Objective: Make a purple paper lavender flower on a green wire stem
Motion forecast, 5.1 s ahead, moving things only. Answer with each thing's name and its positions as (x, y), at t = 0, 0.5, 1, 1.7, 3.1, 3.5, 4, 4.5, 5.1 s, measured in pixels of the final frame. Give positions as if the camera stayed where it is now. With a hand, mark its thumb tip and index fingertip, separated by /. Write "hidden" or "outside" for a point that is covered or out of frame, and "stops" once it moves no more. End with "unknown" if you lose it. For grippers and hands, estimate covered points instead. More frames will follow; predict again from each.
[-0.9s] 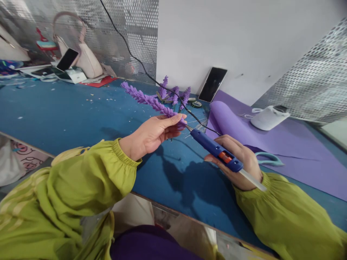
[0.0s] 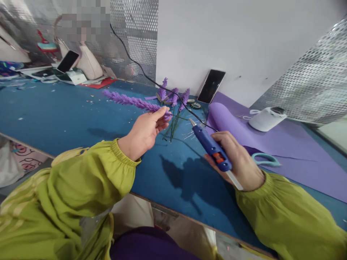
purple paper lavender flower on wire stem: (139, 103) (165, 108) (173, 113) (175, 117) (171, 110) (195, 113) (194, 126) (195, 128) (182, 95)
blue hot glue gun: (210, 147) (217, 172) stops
left hand: (171, 106)/(170, 110) (193, 127)/(195, 129) (204, 149)/(209, 147) (208, 155)/(216, 150) (189, 117)/(189, 119) (200, 136)/(195, 140) (208, 177)/(203, 176) (209, 188)/(199, 188) (175, 113)/(170, 117)
right hand: (207, 157)/(208, 145) (216, 163)/(196, 149) (205, 151)/(204, 162) (204, 163)/(204, 170) (198, 164)/(190, 167) (199, 171)/(196, 173) (187, 198)/(186, 205) (190, 194)/(189, 200) (232, 205)/(227, 198)

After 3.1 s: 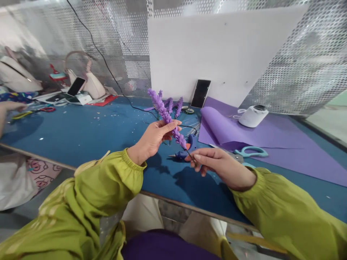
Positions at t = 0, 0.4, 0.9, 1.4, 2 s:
purple paper lavender flower on wire stem: (167, 118) (186, 118) (186, 129) (187, 130) (175, 104)
left hand: (180, 122)/(181, 124) (189, 136)/(188, 139) (199, 166)/(197, 168) (201, 176)/(195, 178) (171, 120)/(167, 124)
right hand: (191, 157)/(187, 162) (191, 162)/(191, 166) (186, 187)/(187, 194) (189, 185)/(189, 191) (225, 191)/(222, 186)

